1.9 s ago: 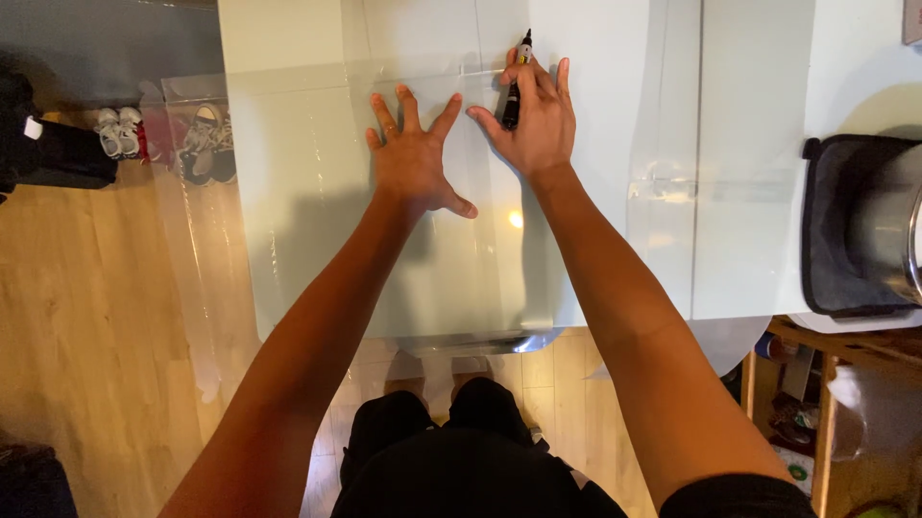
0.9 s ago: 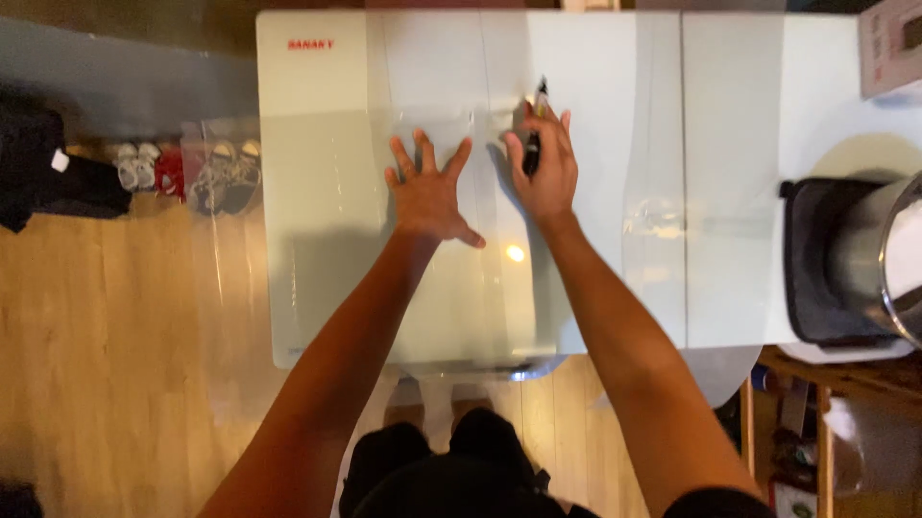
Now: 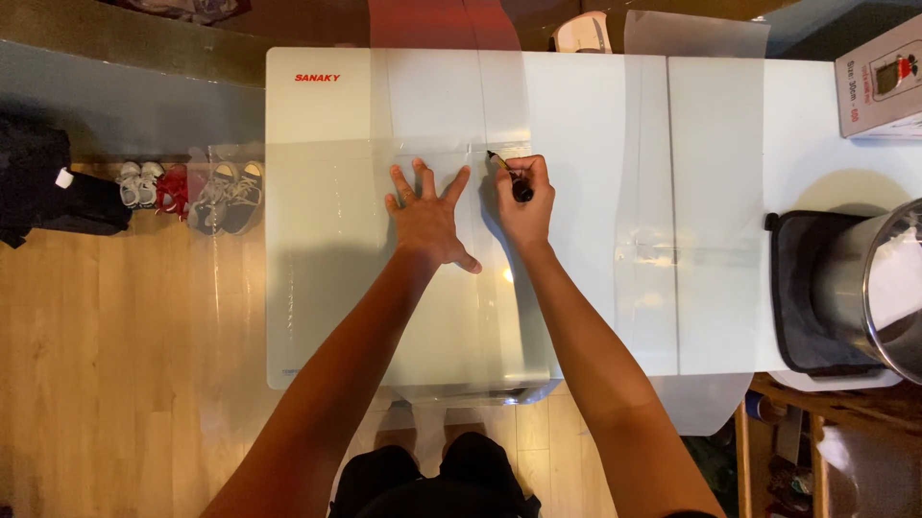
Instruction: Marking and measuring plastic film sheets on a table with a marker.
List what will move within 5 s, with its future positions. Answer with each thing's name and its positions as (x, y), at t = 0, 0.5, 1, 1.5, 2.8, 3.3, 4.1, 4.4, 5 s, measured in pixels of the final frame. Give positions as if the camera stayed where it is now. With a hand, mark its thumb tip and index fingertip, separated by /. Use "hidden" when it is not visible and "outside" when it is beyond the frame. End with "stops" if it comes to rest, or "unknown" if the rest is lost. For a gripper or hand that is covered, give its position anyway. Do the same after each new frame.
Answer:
black marker pen: (510, 176) (509, 176) (508, 175) (504, 176) (524, 388) (565, 425) (532, 383) (538, 381) (527, 409)
right hand: (503, 169)/(509, 167) (502, 172)/(510, 173) (500, 171)/(510, 171) (498, 172)/(507, 174) (515, 378)/(522, 379) (553, 414)/(556, 415) (527, 376)/(529, 374) (533, 372)/(533, 375) (521, 400)/(523, 398)

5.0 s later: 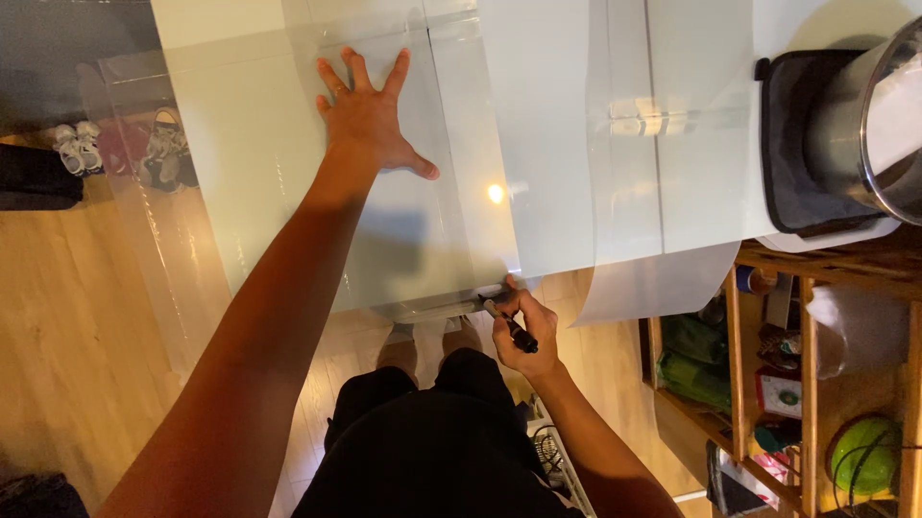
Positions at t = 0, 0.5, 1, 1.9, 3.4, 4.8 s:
black marker pen: (509, 324) (503, 317) (502, 316) (520, 322) (492, 241) (807, 118)
large clear plastic sheet: (310, 173) (310, 173) (310, 173) (310, 173) (283, 282) (633, 136)
left hand: (426, 182)/(400, 49) (426, 181)/(400, 49) (427, 180)/(400, 46) (427, 179)/(401, 43) (212, 331)/(206, 281) (436, 176)/(423, 117)
right hand: (502, 316)/(504, 313) (495, 308)/(500, 306) (493, 307)/(499, 303) (509, 313)/(512, 317) (454, 265)/(491, 232) (768, 116)/(812, 98)

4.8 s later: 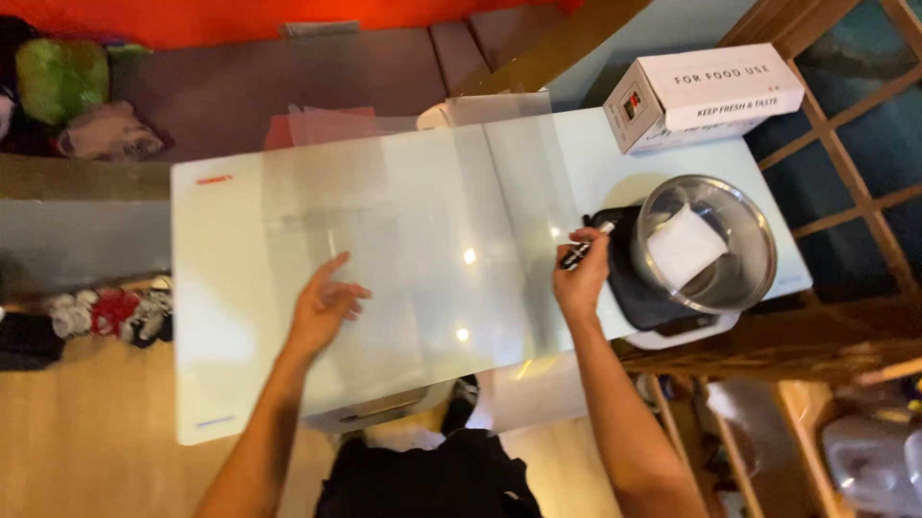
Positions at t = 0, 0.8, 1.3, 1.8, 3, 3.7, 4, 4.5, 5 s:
black marker pen: (585, 246) (546, 244) (539, 245) (469, 273) (526, 251) (501, 257) (502, 260) (483, 271) (485, 267)
large clear plastic sheet: (447, 259) (425, 218) (294, 244) (263, 243) (374, 259) (386, 263) (389, 263) (369, 268) (369, 271)
long translucent plastic template strip: (343, 259) (343, 259) (343, 259) (343, 259) (343, 259) (343, 259) (332, 246) (288, 256) (287, 262)
long translucent plastic template strip: (521, 252) (521, 252) (512, 244) (445, 261) (444, 269) (444, 269) (451, 270) (444, 274) (438, 274)
left hand: (351, 293)/(344, 256) (340, 220)/(331, 196) unknown
right hand: (565, 246)/(581, 234) (525, 253)/(538, 236) (513, 257)/(531, 239) (447, 283)/(463, 265) (527, 264)/(519, 246) (480, 272)/(496, 253) (482, 276)/(494, 255) (481, 285)/(477, 266) (483, 284)/(477, 261)

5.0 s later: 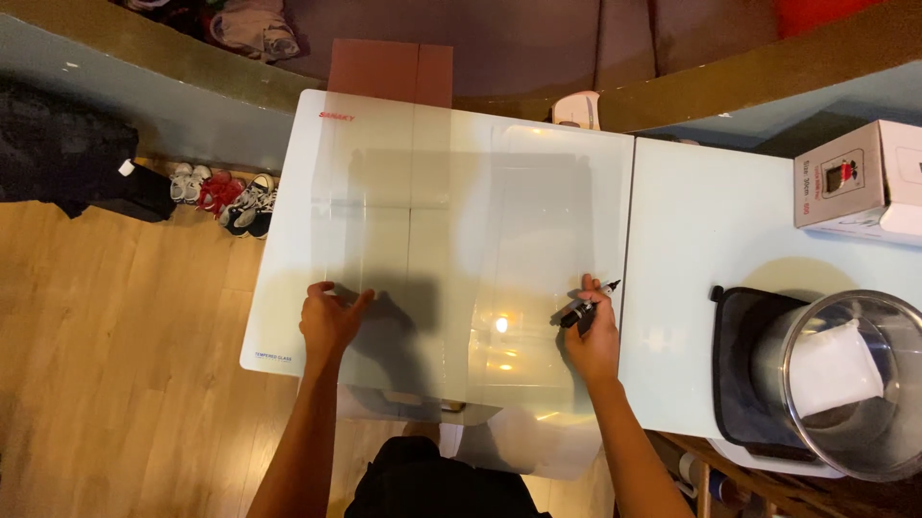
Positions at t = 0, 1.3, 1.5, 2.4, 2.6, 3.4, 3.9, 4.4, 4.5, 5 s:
black marker pen: (588, 305) (570, 219) (565, 220) stops
large clear plastic sheet: (461, 263) (444, 240) stops
long translucent plastic template strip: (383, 227) (385, 193) stops
long translucent plastic template strip: (536, 299) (541, 266) (539, 265) (539, 275) (539, 276) (539, 273) stops
left hand: (368, 291)/(330, 285) (543, 207)/(552, 172) (541, 204)/(550, 170) (553, 192)/(553, 148) (553, 191)/(554, 148) (551, 191)/(554, 146) (546, 190)/(549, 146) stops
right hand: (578, 322)/(583, 297) (545, 232)/(562, 215) (540, 235)/(559, 216) stops

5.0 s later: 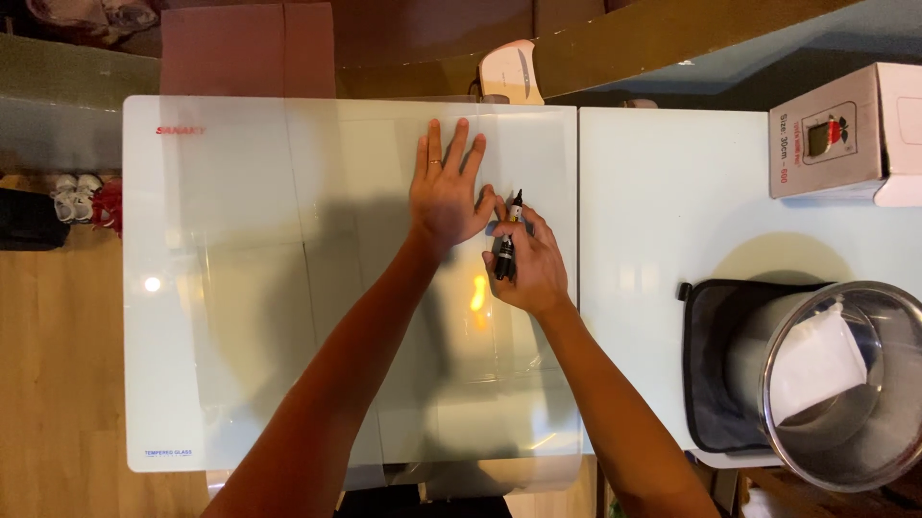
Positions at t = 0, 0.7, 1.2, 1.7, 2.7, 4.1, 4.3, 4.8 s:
black marker pen: (510, 235) (506, 236) (528, 231) (543, 146) (522, 131) (521, 127) (542, 125) (521, 126)
left hand: (487, 188)/(478, 138) (485, 182)/(484, 129) (478, 173)/(480, 125) (481, 172)/(481, 121) (480, 166)/(479, 117) (481, 166)/(465, 109) (481, 164)/(477, 106) (478, 165)/(477, 107)
right hand: (489, 253)/(499, 233) (485, 254)/(496, 235) (513, 231)/(512, 220) (534, 136)/(524, 131) (514, 132)/(511, 118) (506, 128)/(506, 118) (541, 117)/(522, 113) (521, 116)/(516, 114)

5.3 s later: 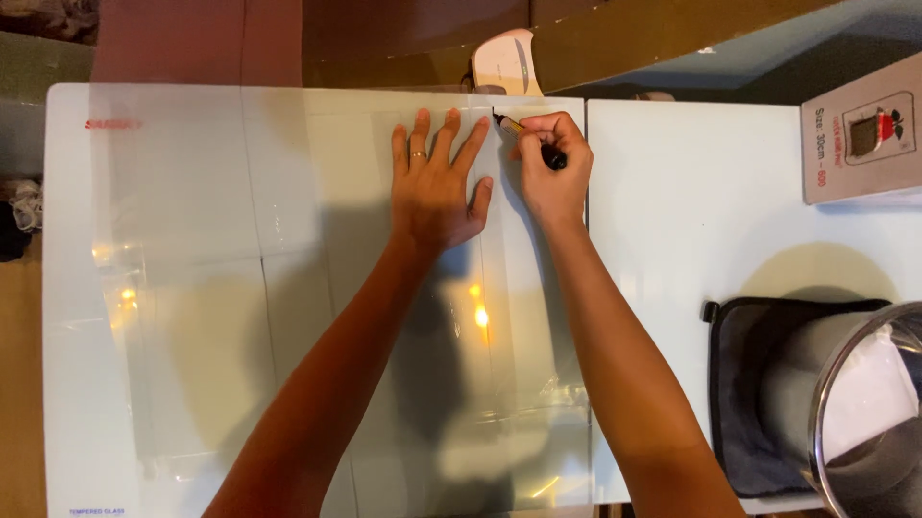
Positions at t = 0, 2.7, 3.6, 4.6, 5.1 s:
black marker pen: (530, 141) (546, 268) (504, 120) stops
long translucent plastic template strip: (480, 305) (492, 279) (442, 224) (447, 217) (448, 216)
right hand: (529, 132)/(525, 129) (535, 274)/(531, 271) (497, 129)/(492, 125) stops

